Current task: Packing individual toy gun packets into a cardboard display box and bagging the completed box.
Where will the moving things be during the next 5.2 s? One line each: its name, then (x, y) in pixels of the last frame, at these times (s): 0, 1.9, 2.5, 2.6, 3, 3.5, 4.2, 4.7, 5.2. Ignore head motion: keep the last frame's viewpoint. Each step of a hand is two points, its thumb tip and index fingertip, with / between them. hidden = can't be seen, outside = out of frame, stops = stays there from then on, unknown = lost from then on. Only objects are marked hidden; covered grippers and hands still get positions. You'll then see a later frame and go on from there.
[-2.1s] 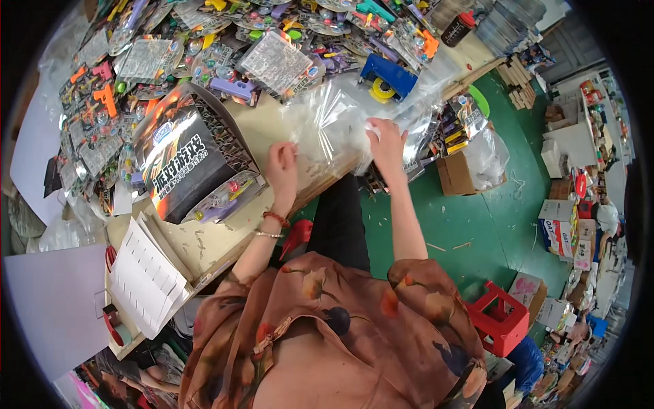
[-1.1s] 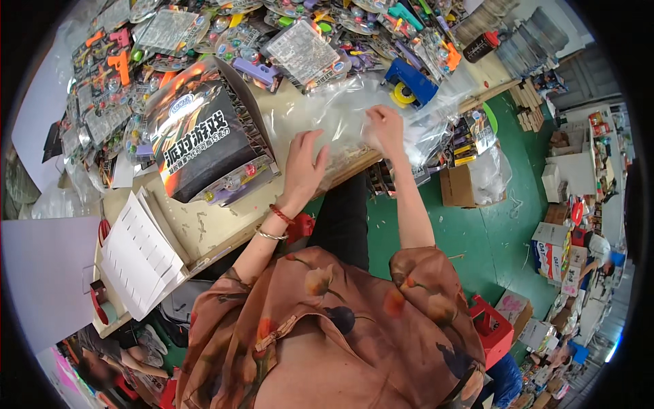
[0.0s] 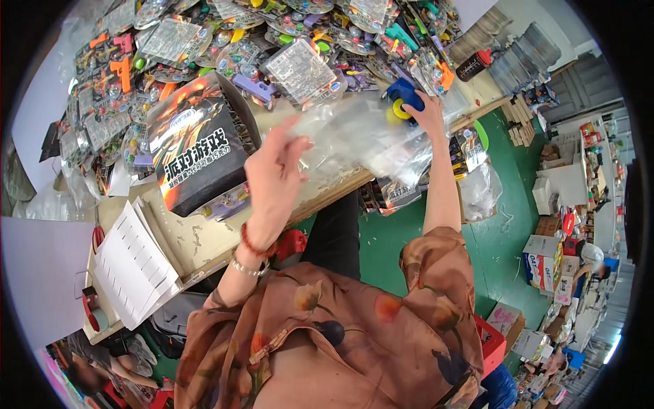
clear plastic bag: (358, 138) (198, 205) (206, 197) (205, 198) (209, 213) (207, 220) (266, 178) (265, 201) (215, 207)
left hand: (296, 146)/(301, 128) (136, 203)/(143, 179) (151, 197)/(156, 178) (149, 196)/(153, 177) (146, 198)/(151, 186) (182, 197)/(192, 184) (173, 205)/(174, 190) (99, 234)/(96, 237) (75, 175)/(77, 143)
right hand: (405, 106)/(419, 89) (228, 164)/(245, 162) (238, 151)/(254, 151) (237, 159)/(253, 159) (235, 182)/(247, 182) (207, 192)/(181, 180) (425, 49)/(423, 46) (248, 140)/(228, 112) (175, 178)/(192, 176)

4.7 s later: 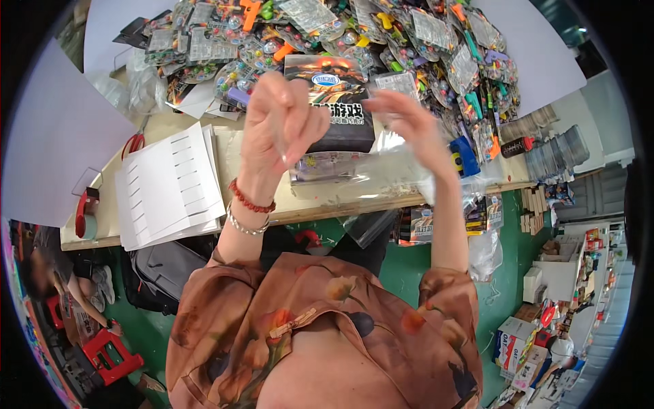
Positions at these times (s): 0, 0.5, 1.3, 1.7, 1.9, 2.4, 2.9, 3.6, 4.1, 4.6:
clear plastic bag: (378, 174) (348, 156) (343, 161) (368, 157) (363, 156) (350, 156) (342, 152) (333, 147) (332, 133) (331, 135)
left hand: (279, 98)/(283, 96) (249, 42)/(258, 23) (290, 84)/(291, 90) (310, 78)/(286, 66) (299, 77)/(280, 67) (299, 77)/(279, 65) (302, 75)/(270, 64) (305, 77)/(304, 64) (305, 80)/(305, 72) (307, 76)/(307, 67)
right hand: (391, 124)/(384, 97) (327, 115)/(340, 122) (374, 89)/(376, 108) (381, 78)/(385, 95) (372, 91)/(376, 107) (366, 94)/(380, 108) (364, 91)/(381, 91) (365, 97)/(368, 83) (329, 39)/(323, 36) (331, 47)/(354, 66)

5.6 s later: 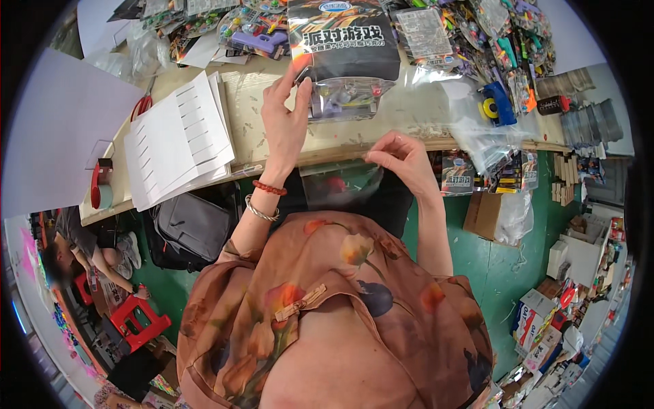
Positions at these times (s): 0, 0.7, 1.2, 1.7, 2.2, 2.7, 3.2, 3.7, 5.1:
black printed display box filled with toy packets: (344, 53) (344, 53) (344, 53) (344, 53) (344, 53) (344, 53) (344, 53) (344, 53) (346, 83)
clear plastic bag: (344, 118) (342, 107) (349, 128) (355, 164) (356, 184) (354, 185) (353, 176) (353, 168) (346, 103)
left hand: (311, 85)/(298, 69) (312, 106)/(300, 78) (314, 135)/(302, 101) (291, 177)/(283, 148) (329, 244)/(335, 240) (345, 213)/(354, 207) (341, 211)/(347, 207) (345, 217)/(348, 212) (322, 182)/(316, 177)
right hand: (373, 158)/(374, 153) (357, 139)/(357, 116) (361, 154)/(361, 150) (360, 201)/(364, 193) (384, 210)/(389, 212) (375, 217)/(381, 203) (357, 222)/(357, 211) (367, 207)/(369, 202) (368, 178)/(375, 169)

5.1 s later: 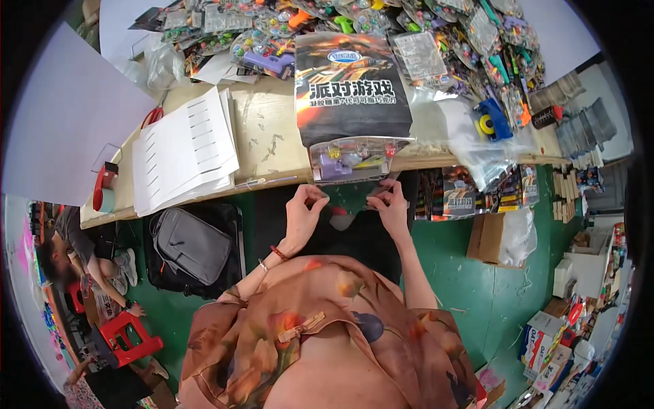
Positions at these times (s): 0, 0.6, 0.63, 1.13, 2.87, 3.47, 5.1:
black printed display box filled with toy packets: (349, 102) (351, 112) (351, 117) (332, 137) (393, 215) (462, 245) (484, 196)
clear plastic bag: (349, 123) (350, 124) (350, 129) (332, 144) (398, 205) (460, 245) (484, 196)
left hand: (326, 199)/(319, 194) (320, 193)/(314, 188) (318, 199)/(313, 194) (297, 210)/(298, 200) (346, 212)/(350, 206) (457, 226)/(455, 245) (466, 184)/(470, 195)
right hand: (371, 197)/(378, 188) (369, 190)/(377, 190) (370, 195)/(378, 196) (369, 207)/(371, 199) (417, 212)/(411, 198) (455, 274)/(452, 267) (499, 215)/(497, 209)

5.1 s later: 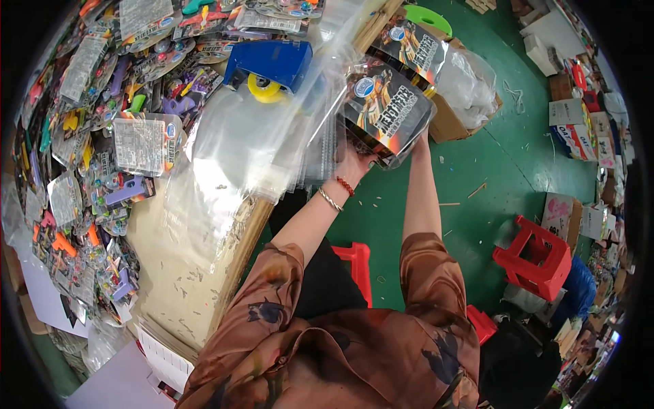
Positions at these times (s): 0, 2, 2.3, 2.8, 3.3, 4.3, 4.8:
left hand: (348, 127)/(368, 126) outside/(149, 408) (165, 369)/(160, 369) (183, 378)/(184, 384) (126, 326)/(126, 326) (168, 339)/(165, 330) (174, 337)/(158, 342)
right hand: (420, 109)/(413, 104) (155, 248)/(148, 241) (156, 306)/(144, 300) (148, 317)/(138, 302) (144, 318)/(139, 311) (233, 228)/(224, 219) (206, 240)/(200, 235)

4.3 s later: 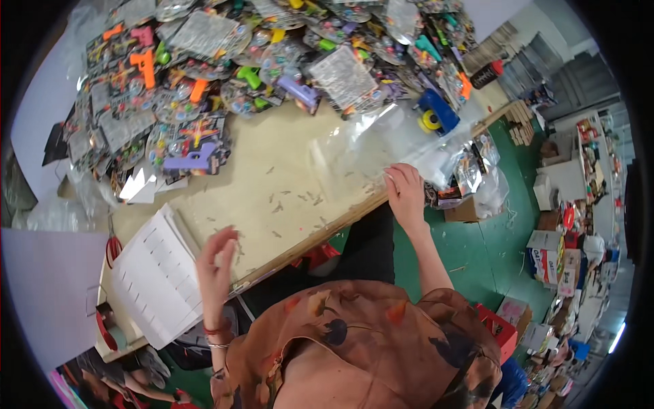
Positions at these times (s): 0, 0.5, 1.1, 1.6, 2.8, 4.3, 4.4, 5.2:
stack of flat black display box blanks: (54, 146) (54, 146) (54, 146) (60, 146) (46, 194) (56, 209) (56, 209) (61, 212)
left hand: (230, 244)/(231, 232) (205, 253)/(177, 249) (75, 183)/(75, 182) (64, 149)/(68, 152) (53, 196)/(59, 199) (72, 175)/(66, 188) (75, 167)/(68, 179) (52, 189)/(54, 204)
right hand: (389, 178)/(391, 169) (370, 173)/(367, 167) (275, 248)/(262, 234) unknown

